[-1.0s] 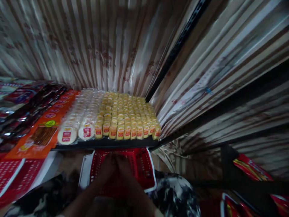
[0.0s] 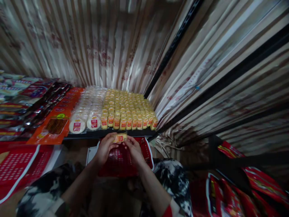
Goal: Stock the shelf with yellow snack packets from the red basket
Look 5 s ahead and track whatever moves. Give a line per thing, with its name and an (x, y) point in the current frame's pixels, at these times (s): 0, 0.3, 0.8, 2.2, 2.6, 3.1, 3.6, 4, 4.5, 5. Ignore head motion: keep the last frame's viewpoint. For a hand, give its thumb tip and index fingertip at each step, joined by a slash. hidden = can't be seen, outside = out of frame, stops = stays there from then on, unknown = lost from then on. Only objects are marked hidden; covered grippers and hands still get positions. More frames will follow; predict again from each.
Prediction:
yellow snack packet: (120, 139) (115, 134) (107, 128) (110, 125) stops
left hand: (116, 136)/(117, 134) (114, 134)/(111, 131) (106, 129)/(106, 124) (105, 126)/(106, 124) (105, 126)/(104, 123) (107, 128)/(108, 127) (108, 127)/(109, 127) (108, 128)/(110, 127) (105, 128)/(104, 123) (104, 126)/(103, 119)
right hand: (124, 139)/(124, 138) (118, 139)/(119, 140) (112, 137)/(110, 133) (111, 133)/(108, 127) stops

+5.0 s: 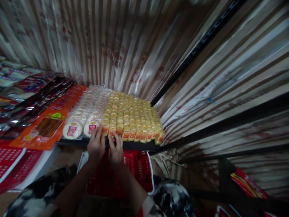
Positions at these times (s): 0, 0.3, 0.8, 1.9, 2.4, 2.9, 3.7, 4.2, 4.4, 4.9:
yellow snack packet: hidden hidden hidden hidden hidden hidden (140, 160) (123, 162) (124, 157) (124, 140)
left hand: (104, 135)/(103, 126) (105, 135)/(103, 126) (104, 136)/(102, 126) (113, 177)/(114, 177) unknown

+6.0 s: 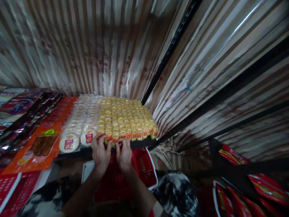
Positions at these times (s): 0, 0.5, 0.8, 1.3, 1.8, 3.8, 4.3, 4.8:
left hand: (109, 140)/(107, 137) (107, 140)/(104, 137) (108, 140)/(104, 137) (109, 140)/(103, 135) (111, 151)/(112, 140) (118, 153)/(119, 146) (117, 154)/(117, 145) (117, 154)/(117, 145)
right hand: (118, 143)/(117, 143) (118, 143)/(116, 144) (118, 142)/(116, 143) (118, 142)/(117, 143) (119, 142)/(117, 143) (99, 141)/(95, 134) (98, 136)/(94, 129) (97, 133)/(94, 125)

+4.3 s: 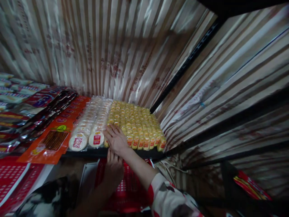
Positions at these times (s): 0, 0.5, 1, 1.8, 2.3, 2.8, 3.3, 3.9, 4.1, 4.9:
left hand: (122, 161)/(123, 151) (121, 161)/(122, 152) (121, 160)/(123, 148) (123, 160)/(124, 147) (122, 161)/(124, 147) (123, 160)/(125, 146) (121, 162)/(126, 146) (124, 159)/(126, 147) (127, 160)/(125, 151) (122, 161)/(126, 146)
right hand: (106, 139)/(103, 132) (106, 136)/(103, 128) (108, 132)/(109, 123) (112, 122)/(115, 116) (113, 121)/(116, 115) (116, 116)/(120, 111) (119, 113)/(122, 109) (119, 110)/(122, 107) (117, 105)/(121, 102) (119, 106)/(121, 102)

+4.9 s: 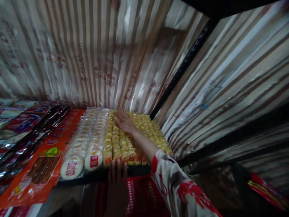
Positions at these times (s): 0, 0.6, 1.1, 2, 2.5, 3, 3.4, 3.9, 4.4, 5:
left hand: (125, 183)/(128, 164) (122, 180)/(125, 166) (118, 183)/(122, 165) (109, 171)/(107, 156) (111, 176)/(112, 161) (126, 183)/(132, 172) (130, 178)/(135, 167) (131, 177)/(135, 165) (135, 180)/(136, 164) (135, 176)/(134, 161)
right hand: (116, 118)/(118, 112) (131, 172)/(124, 161) (130, 176)/(124, 161) (130, 180)/(124, 164) (134, 190)/(127, 175) (156, 183)/(153, 169) (163, 169)/(167, 156) (164, 169)/(164, 157) (139, 153)/(136, 141) (117, 136)/(118, 129)

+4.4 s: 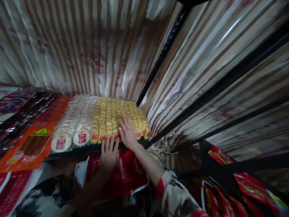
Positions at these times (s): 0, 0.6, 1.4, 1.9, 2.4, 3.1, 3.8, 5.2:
left hand: (117, 150)/(119, 139) (118, 148)/(118, 137) (118, 147)/(118, 137) (117, 148)/(118, 137) (118, 148)/(118, 137) (117, 148)/(118, 137) (119, 151)/(120, 141) (112, 175)/(116, 171)
right hand: (120, 129)/(119, 120) (103, 118)/(105, 112) (105, 110)/(109, 106) (109, 111)/(114, 107) (116, 117)/(120, 113) (133, 162)/(130, 153) (131, 147)/(131, 139) (122, 191)/(117, 185)

